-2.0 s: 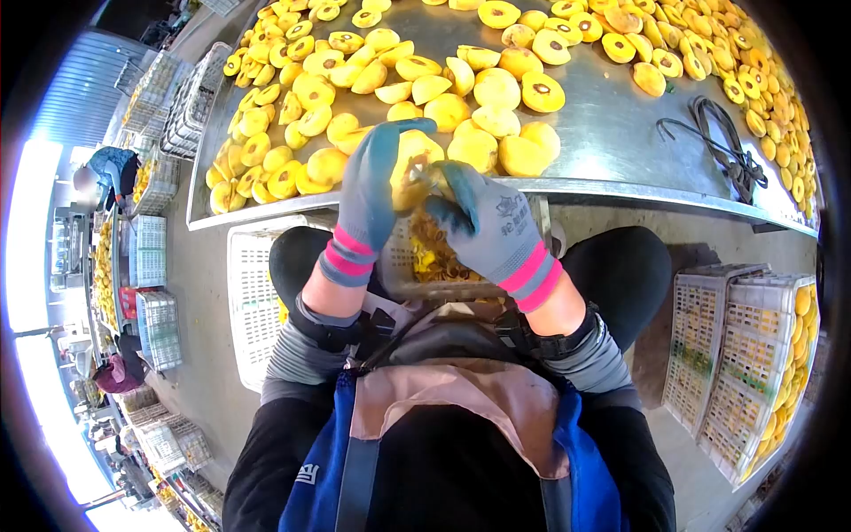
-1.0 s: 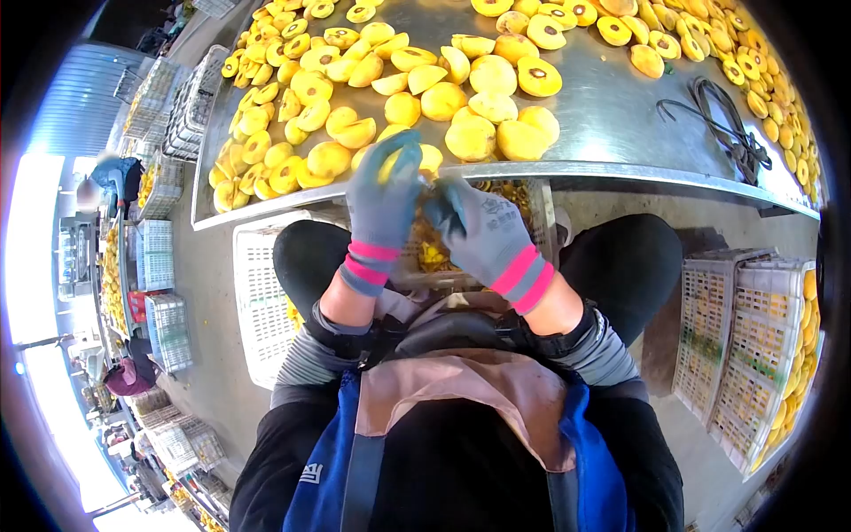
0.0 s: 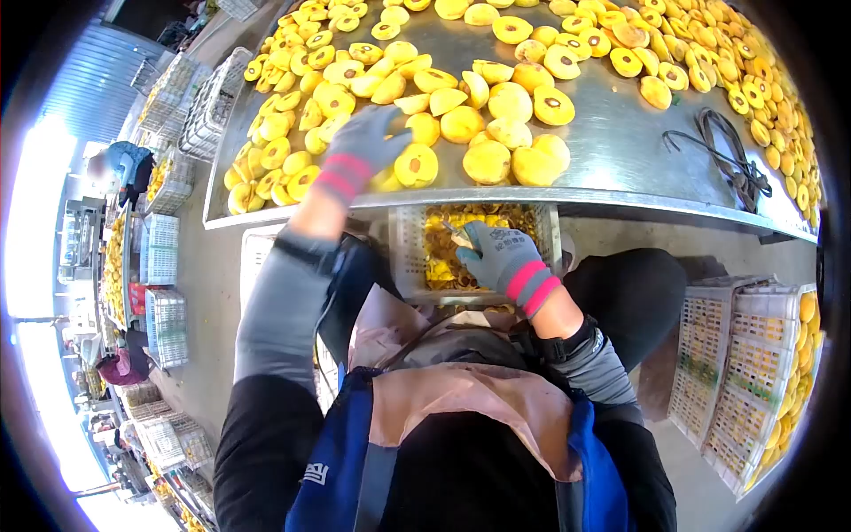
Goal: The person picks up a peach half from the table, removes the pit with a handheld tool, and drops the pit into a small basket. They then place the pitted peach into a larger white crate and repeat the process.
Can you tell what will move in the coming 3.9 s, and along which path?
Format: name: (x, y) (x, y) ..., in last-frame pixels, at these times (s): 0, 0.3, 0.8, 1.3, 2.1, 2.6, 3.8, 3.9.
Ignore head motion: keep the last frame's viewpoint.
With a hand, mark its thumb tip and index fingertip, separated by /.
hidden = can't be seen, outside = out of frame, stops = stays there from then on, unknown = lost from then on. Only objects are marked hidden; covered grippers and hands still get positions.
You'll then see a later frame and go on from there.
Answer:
metal pitting tool: (461, 239) (469, 203) (459, 169) (457, 184) (467, 230) (454, 237) (457, 174) (456, 176)
yellow peach half: (422, 129) (412, 103) (429, 160) (452, 168) (393, 209) hidden hidden hidden
yellow peach half: (447, 100) (447, 100) (447, 100) (447, 100) (447, 100) (447, 100) (443, 154) (444, 159)
left hand: (401, 140)/(389, 117) (418, 114)/(412, 92) (432, 172)/(425, 127) (427, 158)/(438, 135) (384, 193)/(384, 167) (334, 154)/(328, 137) (416, 145)/(433, 121) (433, 151)/(439, 128)
right hand: (460, 253)/(472, 240) (467, 222)/(477, 207) (454, 199)/(463, 169) (462, 212)/(471, 178) (468, 237)/(463, 235) (458, 251)/(466, 241) (453, 201)/(468, 162) (457, 205)/(470, 169)

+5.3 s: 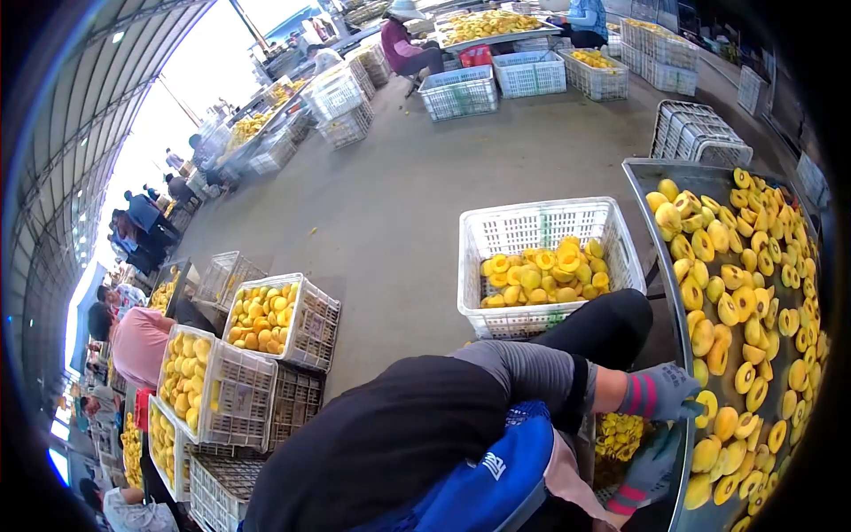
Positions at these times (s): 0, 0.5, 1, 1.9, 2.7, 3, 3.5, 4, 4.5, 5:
metal pitting tool: hidden (669, 450) (685, 459) (712, 475) (725, 457) (720, 458) (719, 457) (706, 447) (692, 450) (681, 459)
yellow peach half: hidden (683, 445) (650, 280) hidden hidden hidden hidden hidden hidden hidden
yellow peach half: (746, 426) (746, 426) (746, 426) (756, 412) (733, 435) (735, 445) (734, 446) (716, 445) (711, 449) (698, 455)
left hand: (693, 416)/(684, 398) (696, 437)/(692, 439) (662, 270)/(661, 274) (750, 419)/(764, 406) (724, 433)/(746, 432) (737, 441)/(746, 430) (736, 439)/(744, 430) (711, 442)/(728, 441) (719, 443)/(720, 441) (714, 443)/(704, 451)
right hand: (664, 427)/(679, 423) (671, 456)/(664, 450) (618, 458)/(626, 455) (706, 471)/(716, 467) (708, 458)/(731, 462) (703, 458)/(728, 463) (701, 461)/(726, 463) (688, 458)/(705, 458) (683, 454)/(691, 449) (674, 458)/(681, 453)

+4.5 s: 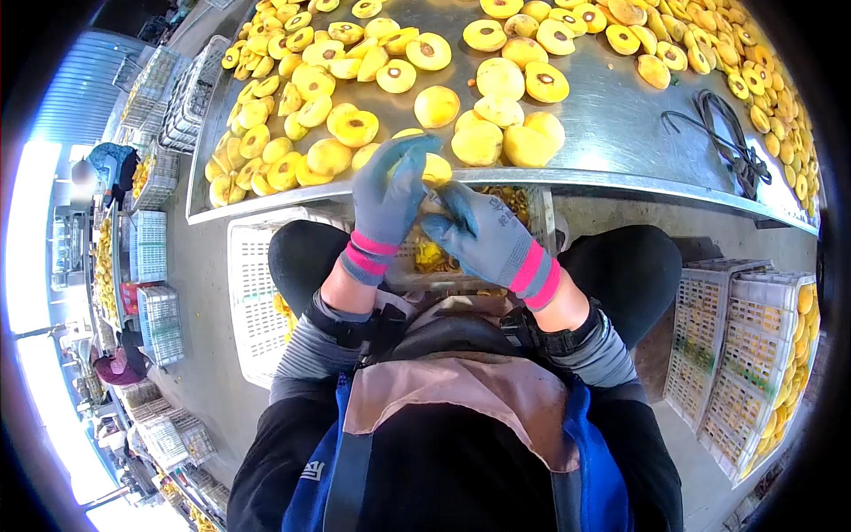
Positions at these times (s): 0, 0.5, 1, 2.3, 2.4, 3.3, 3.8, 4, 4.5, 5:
metal pitting tool: (431, 199) (438, 221) (462, 221) (443, 159) (445, 174) (462, 178) (463, 165) (458, 143) (442, 192) (438, 182)
yellow peach half: (429, 169) (436, 193) (352, 216) hidden hidden hidden hidden hidden hidden hidden
yellow peach half: (436, 106) (436, 106) (436, 106) (408, 143) (393, 144) hidden hidden hidden hidden hidden
yellow peach half: (395, 76) (395, 76) (395, 76) (395, 76) (395, 76) (395, 76) (399, 105) (410, 131) (390, 179) (405, 170)
left hand: (419, 156)/(429, 143) (417, 168)/(440, 172) (361, 214)/(334, 180) (424, 165)/(411, 114) (389, 133)/(395, 108) (426, 50)/(425, 36) (401, 102)/(392, 77) (420, 132)/(411, 100) (383, 173)/(384, 139) (382, 173)/(382, 143)
right hand: (427, 223)/(433, 197) (429, 241)/(432, 219) (455, 243)/(445, 228) (437, 189)/(449, 162) (433, 194)/(445, 166) (454, 194)/(461, 160) (455, 183)/(461, 164) (456, 166)/(462, 153) (436, 211)/(442, 190) (437, 202)/(444, 189)

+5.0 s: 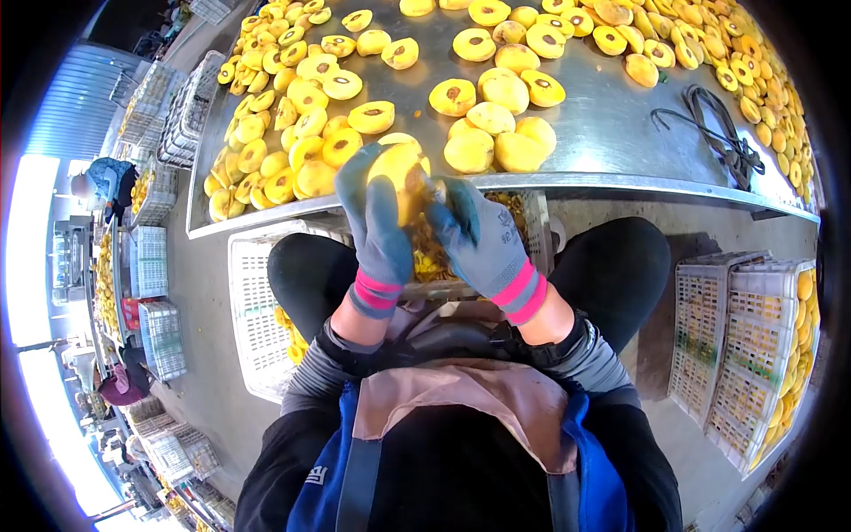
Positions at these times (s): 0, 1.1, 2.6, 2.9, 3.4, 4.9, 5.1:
metal pitting tool: (432, 190) (461, 239) (452, 155) (453, 163) (447, 184) hidden hidden
yellow peach half: (399, 180) (410, 198) hidden hidden hidden hidden hidden
yellow peach half: (452, 97) (452, 97) (420, 150) (420, 154) (419, 168) (254, 266) hidden
left hand: (377, 183)/(376, 154) (413, 197)/(392, 166) (429, 162)/(420, 127) (423, 158)/(414, 127) (431, 166)/(422, 141) (250, 253)/(243, 237) (251, 246)/(242, 239)
right hand: (432, 210)/(438, 196) (473, 212)/(450, 237) (444, 176)/(455, 152) (446, 183)/(456, 155) (448, 204)/(459, 183) (455, 265)/(460, 254) (466, 276)/(467, 268)

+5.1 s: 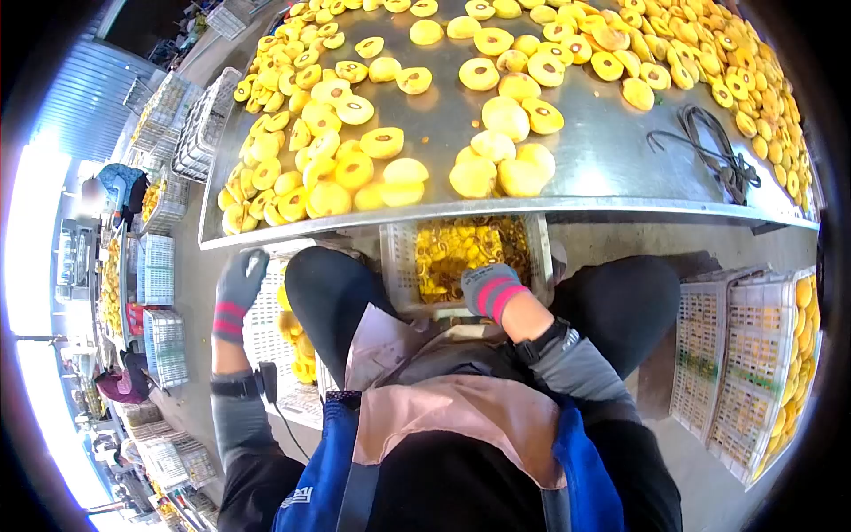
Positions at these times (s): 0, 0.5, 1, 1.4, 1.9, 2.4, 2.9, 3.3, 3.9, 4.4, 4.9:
metal pitting tool: hidden (437, 252) (451, 162) (452, 182) (432, 211) (433, 225) (445, 258) (432, 270) (437, 166) (440, 174) (439, 181)
yellow peach half: (414, 80) (417, 79) (425, 143) (424, 164) (424, 188) (419, 196) (271, 267) hidden hidden hidden hidden
yellow peach half: (382, 142) (382, 142) (382, 142) (382, 142) (382, 142) (382, 142) (382, 142) (382, 142) (396, 146) (410, 160) (413, 163)
left hand: (264, 259)/(255, 253) (421, 83)/(410, 74) (441, 168)/(430, 128) (437, 177)/(423, 135) (431, 179)/(417, 163) (422, 191)/(419, 168) (249, 246)/(262, 238) (342, 146)/(333, 117) (402, 150)/(394, 120) (398, 155)/(399, 134) (405, 168)/(402, 137)
right hand: (468, 296)/(470, 289) (448, 262)/(450, 246) (443, 186)/(456, 156) (442, 208)/(458, 166) (438, 232)/(447, 210) (429, 239)/(428, 234) (446, 267)/(455, 239) (435, 282)/(437, 265) (429, 187)/(439, 168) (433, 193)/(445, 166) (438, 202)/(446, 172)

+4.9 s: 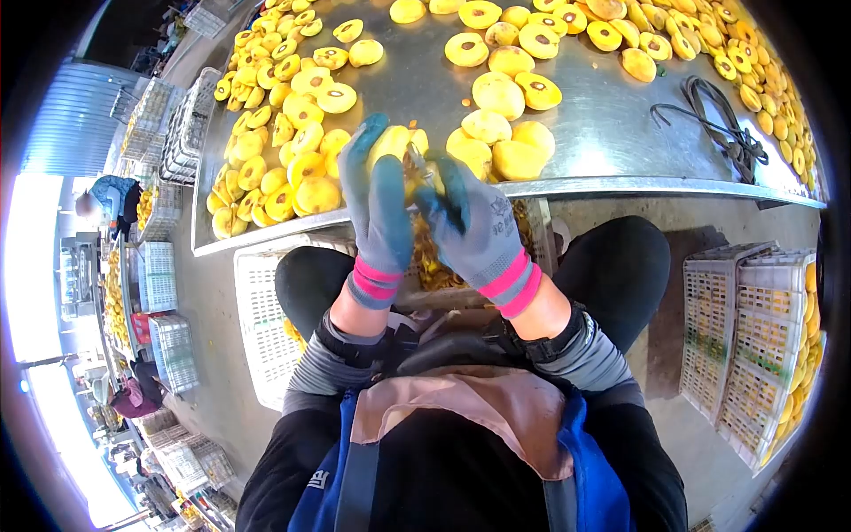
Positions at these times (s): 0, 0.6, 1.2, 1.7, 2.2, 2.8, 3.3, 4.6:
metal pitting tool: (425, 173) (417, 193) (413, 209) (429, 235) (426, 247) (423, 260) (413, 183) (422, 173)
yellow peach half: (395, 156) (404, 189) (389, 185) (360, 209) hidden hidden hidden hidden
yellow peach half: (391, 152) (391, 152) (391, 152) (391, 152) (391, 152) (391, 152) (369, 149) (382, 168)
left hand: (386, 163)/(380, 128) (381, 159)/(392, 139) (393, 179)/(390, 155) (362, 207)/(335, 169) (263, 334)/(267, 333) (350, 164)/(369, 128) (385, 178)/(369, 128) (350, 168)/(358, 128)
right hand: (427, 196)/(433, 162) (418, 210)/(430, 195) (419, 223)/(431, 215) (431, 242)/(423, 233) (467, 281)/(475, 264) (423, 276)/(430, 255) (407, 210)/(414, 185) (421, 200)/(421, 174)

